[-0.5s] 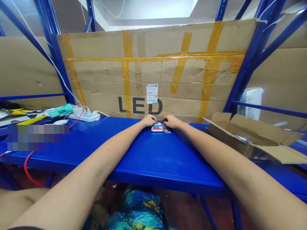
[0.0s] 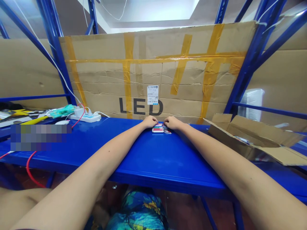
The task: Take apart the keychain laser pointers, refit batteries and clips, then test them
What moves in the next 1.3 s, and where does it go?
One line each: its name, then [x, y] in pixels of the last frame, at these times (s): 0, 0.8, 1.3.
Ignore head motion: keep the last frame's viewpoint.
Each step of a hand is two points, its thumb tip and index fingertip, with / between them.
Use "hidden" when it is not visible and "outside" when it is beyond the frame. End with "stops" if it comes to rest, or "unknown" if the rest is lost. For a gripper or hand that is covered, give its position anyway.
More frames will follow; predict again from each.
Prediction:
left hand: [156, 123]/[159, 124] [146, 124]/[146, 124] [144, 127]/[145, 125]
right hand: [165, 123]/[163, 126] [176, 130]/[171, 129] [176, 132]/[173, 133]

